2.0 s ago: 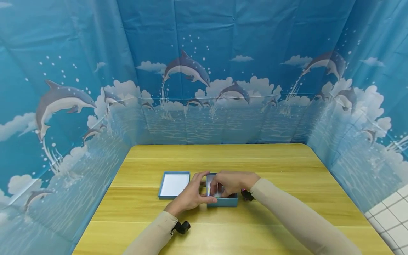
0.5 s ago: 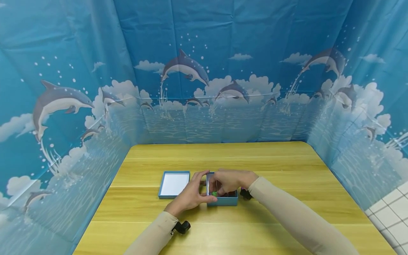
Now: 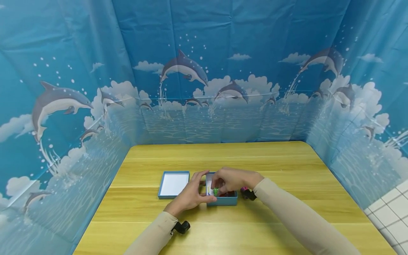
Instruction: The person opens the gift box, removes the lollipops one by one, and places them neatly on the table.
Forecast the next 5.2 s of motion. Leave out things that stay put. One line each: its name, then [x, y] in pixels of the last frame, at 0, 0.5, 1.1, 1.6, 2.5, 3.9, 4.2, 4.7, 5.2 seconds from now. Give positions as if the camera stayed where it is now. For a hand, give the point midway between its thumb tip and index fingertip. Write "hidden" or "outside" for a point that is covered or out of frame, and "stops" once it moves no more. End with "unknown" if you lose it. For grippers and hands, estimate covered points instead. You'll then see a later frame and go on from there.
green lollipop: [216, 191] [218, 187] [222, 178] [229, 175] [239, 170] stops
right hand: [221, 192] [223, 188] [227, 180] [234, 177] [244, 171] stops

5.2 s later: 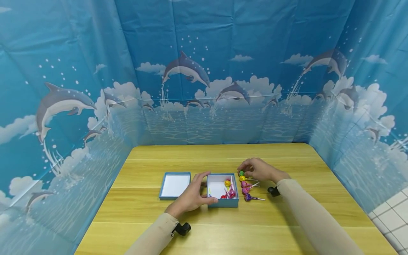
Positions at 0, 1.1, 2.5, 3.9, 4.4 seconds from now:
red lollipop: [224, 197] [224, 197] [224, 197] [216, 185] [214, 178]
right hand: [247, 172] [238, 174] [225, 194] [219, 188] [218, 181]

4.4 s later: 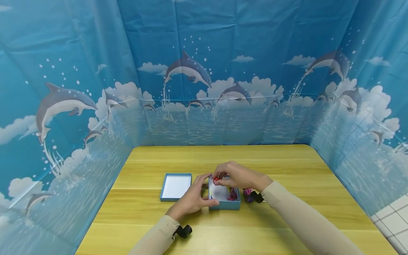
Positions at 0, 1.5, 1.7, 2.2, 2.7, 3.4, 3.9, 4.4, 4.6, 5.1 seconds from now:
red lollipop: [216, 180] [248, 168] [253, 169] [260, 171] [262, 173] [262, 173] hidden hidden hidden hidden
right hand: [219, 183] [251, 170] [255, 170] [262, 173] [266, 174] [264, 174] [261, 172] [251, 173] [246, 175] [233, 181]

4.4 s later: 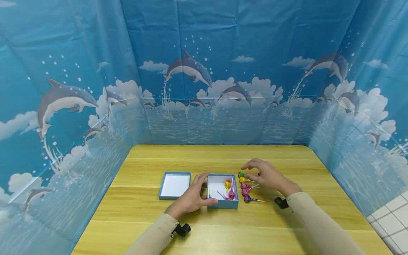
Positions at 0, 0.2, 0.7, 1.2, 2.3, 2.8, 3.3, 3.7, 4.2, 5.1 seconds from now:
blue and red lollipop: hidden hidden hidden hidden hidden hidden [213, 195] [212, 193] [213, 192] [218, 187]
right hand: [250, 173] [244, 175] [232, 180] [223, 189] [220, 201] [221, 199] [218, 196] [217, 195] [217, 194] [222, 188]

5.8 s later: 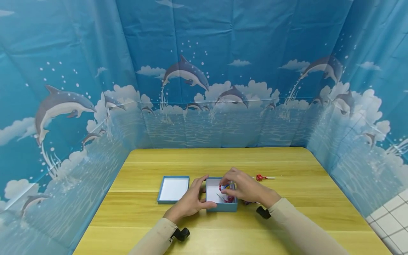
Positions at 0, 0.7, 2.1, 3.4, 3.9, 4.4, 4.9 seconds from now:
blue and red lollipop: [222, 188] [232, 185] [254, 183] [263, 184] stops
right hand: [227, 189] [236, 187] [258, 183] [267, 184] stops

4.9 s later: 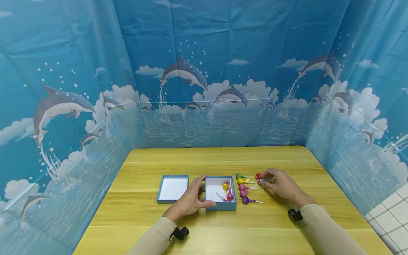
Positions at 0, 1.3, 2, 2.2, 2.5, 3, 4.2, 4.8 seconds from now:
pink lollipop: [225, 200] [225, 200] [225, 200] [225, 200] [222, 197] [218, 189] stops
right hand: [266, 181] [240, 181] [227, 194] [228, 198] [225, 199] [222, 196] stops

